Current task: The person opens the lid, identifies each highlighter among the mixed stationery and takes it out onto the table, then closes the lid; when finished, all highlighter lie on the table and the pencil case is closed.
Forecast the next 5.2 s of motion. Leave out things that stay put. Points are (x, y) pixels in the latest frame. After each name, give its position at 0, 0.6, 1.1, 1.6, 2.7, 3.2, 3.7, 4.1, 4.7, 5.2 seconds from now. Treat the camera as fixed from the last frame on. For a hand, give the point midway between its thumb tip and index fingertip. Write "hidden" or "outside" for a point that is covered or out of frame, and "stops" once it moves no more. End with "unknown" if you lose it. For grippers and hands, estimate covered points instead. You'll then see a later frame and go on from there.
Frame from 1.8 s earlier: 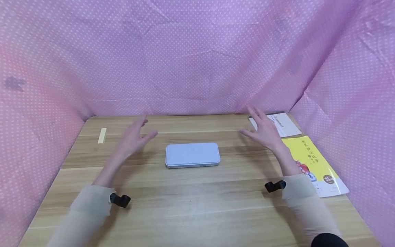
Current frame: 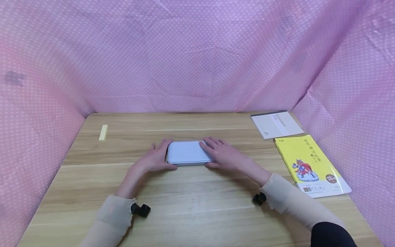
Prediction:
light blue pencil case: (194, 152) (193, 153) (193, 152) (193, 152) (193, 152) (193, 152) (194, 149) (195, 143) stops
right hand: (200, 155) (200, 155) (200, 155) (200, 154) (200, 153) (201, 151) (204, 136) (209, 123) (210, 120) (213, 118)

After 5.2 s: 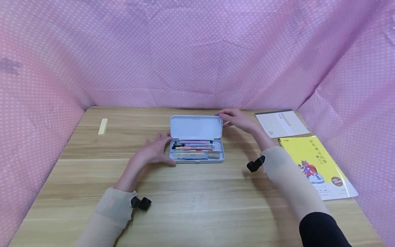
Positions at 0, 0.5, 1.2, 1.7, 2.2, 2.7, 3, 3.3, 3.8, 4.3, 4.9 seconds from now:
blue highlighter: (199, 145) (199, 145) (199, 145) (199, 145) (199, 145) (200, 144) (212, 139) (229, 138) (241, 135) (240, 138) (241, 138)
right hand: (217, 115) (225, 117) (208, 141) (208, 146) (208, 146) (209, 144) (221, 139) (238, 136) (249, 134) (248, 136) (247, 138)

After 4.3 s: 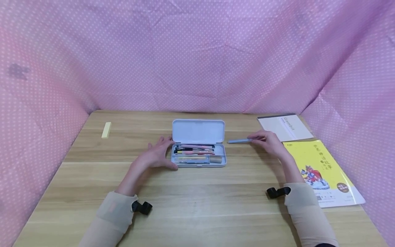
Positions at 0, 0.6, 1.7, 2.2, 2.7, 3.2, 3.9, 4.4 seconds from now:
right hand: (250, 140) (250, 141) (250, 142) (249, 142) (246, 132) (212, 139) (203, 146) (203, 148)

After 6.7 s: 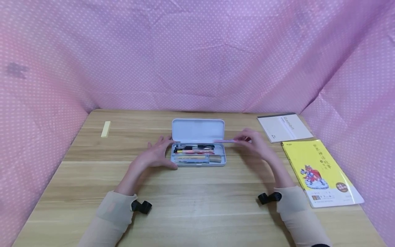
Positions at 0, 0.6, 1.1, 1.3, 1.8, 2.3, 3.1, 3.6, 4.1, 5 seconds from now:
purple highlighter: (228, 141) (242, 144) stops
right hand: (234, 142) (250, 145) (249, 146) (248, 146) (249, 148) (249, 148) (249, 148) (248, 146) (234, 139) (203, 147)

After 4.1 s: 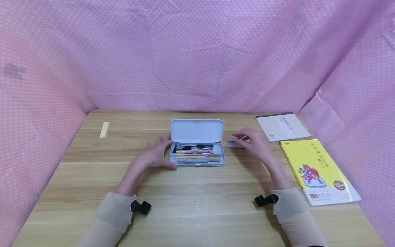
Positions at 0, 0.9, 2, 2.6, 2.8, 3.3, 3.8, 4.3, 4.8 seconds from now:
peach pink highlighter: (197, 151) (197, 151) (197, 151) (198, 151) (199, 151) (204, 149) (226, 150) (240, 150) (242, 151)
right hand: (233, 138) (202, 147) (202, 151) (203, 152) (203, 152) (211, 150) (234, 151) (248, 151) (251, 152)

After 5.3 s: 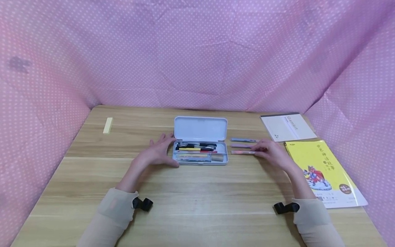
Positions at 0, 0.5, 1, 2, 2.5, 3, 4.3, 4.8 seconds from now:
right hand: (253, 153) (252, 154) (253, 154) (252, 151) (229, 145) (202, 150) (198, 160) (199, 161)

